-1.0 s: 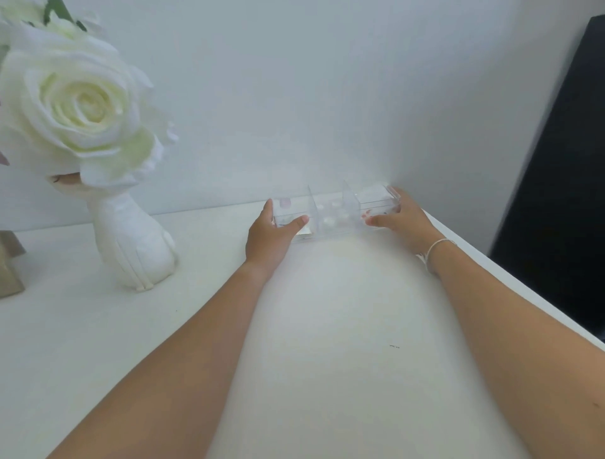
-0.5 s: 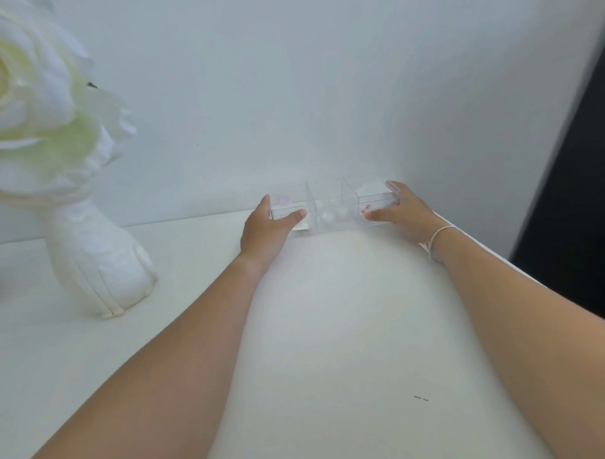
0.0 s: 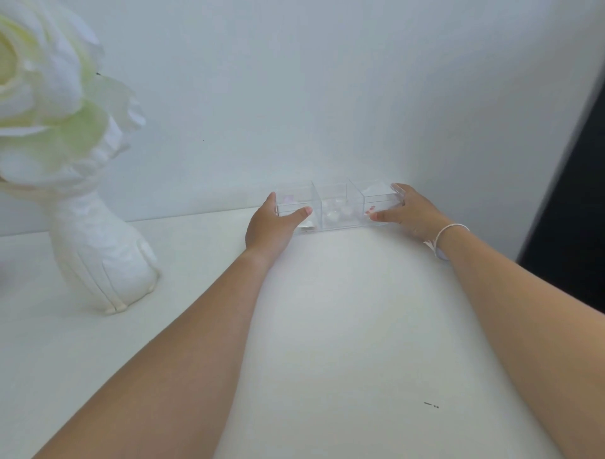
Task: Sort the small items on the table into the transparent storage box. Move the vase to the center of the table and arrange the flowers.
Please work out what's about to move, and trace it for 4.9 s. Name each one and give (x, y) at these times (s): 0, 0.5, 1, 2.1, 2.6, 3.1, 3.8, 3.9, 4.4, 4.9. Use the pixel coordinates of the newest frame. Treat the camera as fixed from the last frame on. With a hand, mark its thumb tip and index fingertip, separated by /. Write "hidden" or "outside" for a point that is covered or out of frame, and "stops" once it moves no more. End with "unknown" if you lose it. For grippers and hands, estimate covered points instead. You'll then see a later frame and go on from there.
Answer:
clear plastic storage box: (339, 205) (339, 205) (314, 206) stops
white cat-shaped vase: (99, 248) (99, 248) (99, 248) (99, 248) (93, 242) (117, 233) (161, 209) stops
cream white rose: (49, 95) (49, 95) (49, 95) (49, 95) (49, 95) (84, 80) (179, 82) (182, 81) (190, 80) (194, 82)
purple peony: hidden hidden outside outside outside outside (63, 82) (68, 81) stops
left hand: (307, 204)/(289, 196) (308, 205)/(282, 194) (290, 224)/(261, 204) outside (59, 267)/(72, 235) (98, 257)/(101, 224) (151, 225)/(149, 197) (152, 222)/(148, 195) stops
right hand: (370, 213)/(387, 185) (370, 213)/(389, 183) (383, 214)/(415, 180) (68, 317)/(129, 253) (76, 271)/(121, 227) (119, 257)/(142, 217) (169, 228)/(186, 198) (170, 226)/(188, 196) stops

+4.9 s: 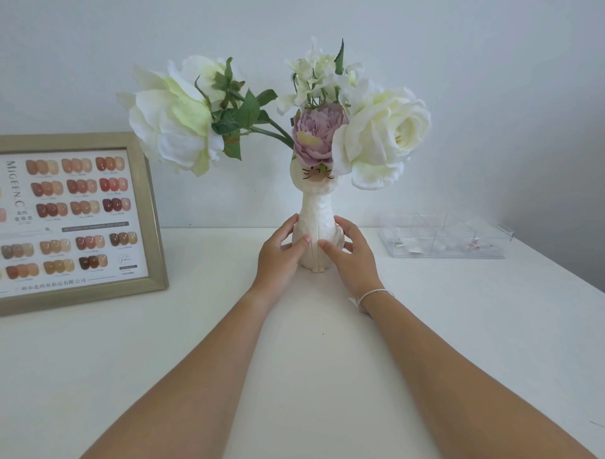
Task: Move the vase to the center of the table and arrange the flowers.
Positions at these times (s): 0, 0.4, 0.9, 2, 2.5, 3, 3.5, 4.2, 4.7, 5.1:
white flower stem with bud and leaves: (174, 123) (175, 120) (177, 117) (252, 119) (250, 111) (240, 106) stops
cream white rose: (384, 135) (385, 136) (385, 136) (385, 136) (398, 132) (399, 130) (396, 133) (382, 129) (395, 132) (393, 134)
purple peony: (318, 134) (323, 131) (323, 131) (323, 131) (323, 131) (338, 125) (325, 131) (329, 132) (333, 130) (325, 137)
left hand: (309, 236)/(301, 212) (289, 213)/(275, 194) (205, 133)/(155, 162) (254, 142)/(231, 120) (255, 123)/(221, 106) (342, 166)/(343, 142) (307, 146)/(306, 146) (315, 151)/(317, 149) (318, 139)/(320, 128) (174, 22)/(186, 11)
right hand: (321, 240)/(331, 216) (321, 240)/(332, 215) (322, 240)/(332, 218) (325, 237)/(339, 213) (390, 131)/(445, 94) (411, 117)/(428, 94) (413, 128)/(423, 106) (393, 126)/(412, 96) (403, 125)/(444, 93) (456, 62)/(465, 52)

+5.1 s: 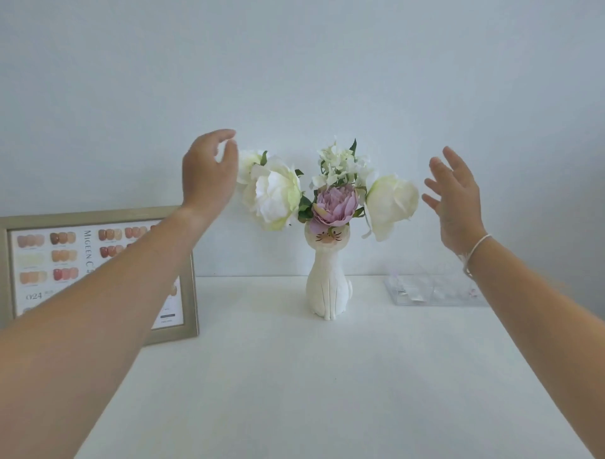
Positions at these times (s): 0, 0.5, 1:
left hand: (227, 140)/(234, 129) (235, 147)/(241, 161) (261, 148)/(286, 177)
right hand: (434, 159)/(441, 147) (408, 143)/(386, 155) (400, 146)/(366, 170)

